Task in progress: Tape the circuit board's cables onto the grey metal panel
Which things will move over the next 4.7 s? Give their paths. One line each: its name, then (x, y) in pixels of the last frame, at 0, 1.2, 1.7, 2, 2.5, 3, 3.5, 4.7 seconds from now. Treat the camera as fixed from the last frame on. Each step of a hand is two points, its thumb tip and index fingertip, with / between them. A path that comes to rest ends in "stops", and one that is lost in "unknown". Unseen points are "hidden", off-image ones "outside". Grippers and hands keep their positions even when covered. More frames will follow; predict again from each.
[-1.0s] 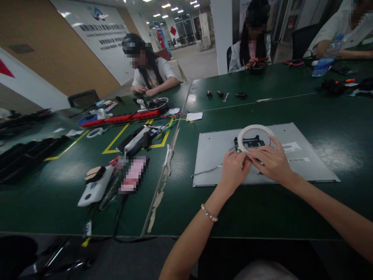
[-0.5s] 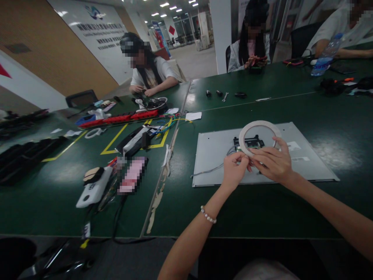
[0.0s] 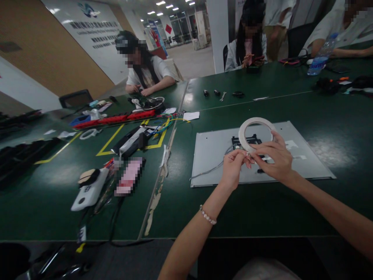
white tape roll: (259, 136) (284, 135) (287, 134) stops
strip of white tape: (245, 158) (233, 151) (233, 148) (236, 145) (243, 141) (251, 135) (253, 136) (257, 141)
left hand: (246, 153)/(247, 158) (228, 144)/(226, 139) (229, 143)/(228, 141) (228, 143)/(229, 139) (228, 149)/(233, 137) (222, 151)/(219, 135) (235, 147)/(237, 135) (246, 142)/(251, 137)
right hand: (254, 154)/(256, 155) (276, 137)/(275, 134) (246, 160)/(242, 156) (249, 154)/(247, 154) (257, 145)/(256, 146) (260, 140)/(258, 140) (260, 140)/(259, 141) (263, 146)/(264, 148)

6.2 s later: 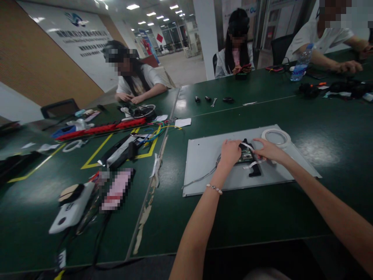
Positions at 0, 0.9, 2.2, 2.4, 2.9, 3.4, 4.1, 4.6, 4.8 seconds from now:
white tape roll: (276, 138) (276, 138) (276, 138) (276, 138) (276, 138) (276, 138) (275, 138) (276, 138) (272, 131)
left hand: (238, 147)/(242, 142) (238, 147)/(242, 142) (238, 147)/(242, 142) (238, 147)/(242, 142) (238, 147)/(242, 142) (238, 147)/(242, 142) (237, 146)/(240, 141) (236, 140)/(239, 134) (240, 138)/(243, 132)
right hand: (253, 152)/(253, 140) (254, 151)/(259, 155) (255, 152)/(255, 153) (256, 152)/(256, 153) (254, 153)/(256, 153) (257, 154)/(260, 153) (273, 146)/(277, 144) (272, 144)/(273, 143) (270, 138)/(270, 136)

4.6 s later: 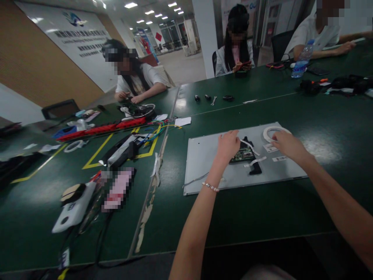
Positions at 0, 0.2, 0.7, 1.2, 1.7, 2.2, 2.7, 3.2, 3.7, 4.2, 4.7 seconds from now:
white tape roll: (277, 135) (272, 129) (259, 128) (258, 129) (257, 135) (252, 139) (256, 131) (267, 124) (263, 124) (266, 124) (267, 125)
strip of white tape: hidden hidden hidden hidden hidden (243, 128) (242, 126) (240, 130) (249, 134) hidden hidden
left hand: (236, 138)/(239, 132) (240, 136)/(243, 130) (249, 139)/(247, 136) (247, 134)/(247, 136) (246, 133)/(246, 137) (234, 128)/(237, 131) (234, 128)/(237, 132) (229, 129)/(227, 138) (245, 129)/(243, 128) (256, 136)/(253, 140) (256, 138)/(255, 144)
right hand: (273, 141)/(274, 141) (270, 136)/(270, 134) (255, 141)/(256, 138) (254, 141)/(255, 137) (255, 138)/(255, 132) (259, 135)/(254, 135) (261, 134)/(256, 129) (263, 134)/(263, 129) (256, 143)/(253, 137) (260, 138)/(260, 134) (260, 138)/(259, 134)

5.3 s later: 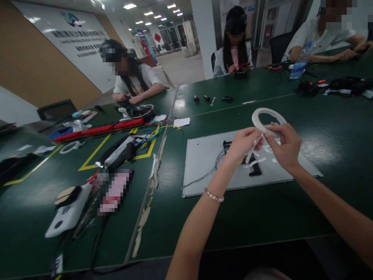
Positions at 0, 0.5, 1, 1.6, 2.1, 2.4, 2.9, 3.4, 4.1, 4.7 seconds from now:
white tape roll: (270, 123) (269, 123) (275, 129) (276, 134) stops
strip of white tape: (251, 152) (252, 149) (234, 134) (235, 137) (218, 161) (219, 159) (223, 158) (233, 148) (213, 160) (212, 162)
left hand: (262, 132)/(263, 140) (262, 132)/(262, 139) (234, 122)/(234, 125) (234, 130)/(233, 129) (215, 155)/(214, 154) (216, 154)/(214, 154) (217, 154)/(217, 156) (219, 171)/(216, 161) (205, 167)/(211, 160) (205, 167)/(214, 162)
right hand: (266, 135)/(268, 129) (266, 134)/(267, 129) (273, 130)/(272, 128) (269, 141)/(267, 135) (247, 153)/(241, 147) (235, 169)/(224, 162) (236, 167)/(230, 165) (244, 152)/(240, 149) (220, 166)/(215, 166) (219, 169)/(216, 169)

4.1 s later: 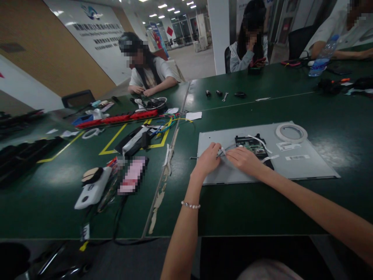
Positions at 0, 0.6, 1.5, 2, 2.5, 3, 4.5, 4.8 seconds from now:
right hand: (231, 158)/(227, 157) (230, 161)/(226, 161) (227, 165)/(225, 161) (225, 178)/(223, 161) (225, 180)/(223, 162) (226, 177)/(224, 163) (293, 144)/(297, 140) (292, 140)/(297, 135)

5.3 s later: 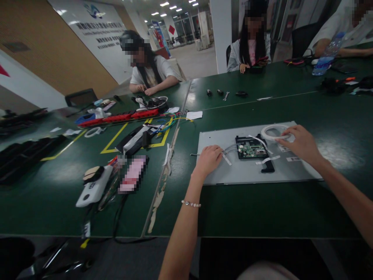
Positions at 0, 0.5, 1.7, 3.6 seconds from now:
white tape roll: (277, 133) (236, 119) (228, 115) (228, 115)
strip of white tape: (226, 159) (226, 159) (226, 159) (291, 146)
grey metal panel with circuit board: (263, 154) (263, 154) (265, 155) (323, 155)
right hand: (278, 140)/(283, 135) (241, 123)/(240, 118) (263, 134)/(259, 128) (326, 169)/(322, 147)

